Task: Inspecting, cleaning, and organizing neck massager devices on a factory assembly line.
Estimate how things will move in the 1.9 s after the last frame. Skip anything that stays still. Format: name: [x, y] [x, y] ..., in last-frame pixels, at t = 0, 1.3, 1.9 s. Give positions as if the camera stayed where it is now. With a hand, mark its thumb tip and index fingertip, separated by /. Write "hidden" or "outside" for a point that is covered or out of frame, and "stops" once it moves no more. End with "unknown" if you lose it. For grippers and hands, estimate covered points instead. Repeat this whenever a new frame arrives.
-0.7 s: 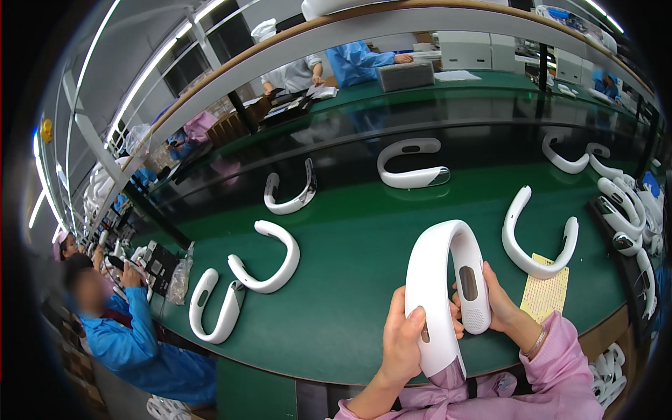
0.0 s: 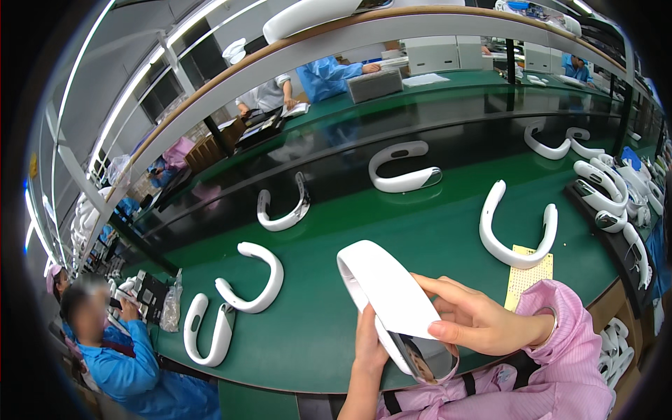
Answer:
white U-shaped neck massager: [395, 304] [394, 281] [382, 175]
left hand: [376, 299]/[385, 288] [326, 284]/[359, 283] [368, 300]/[376, 291]
right hand: [431, 328]/[406, 281] [415, 253]/[422, 238] [399, 212]/[397, 216]

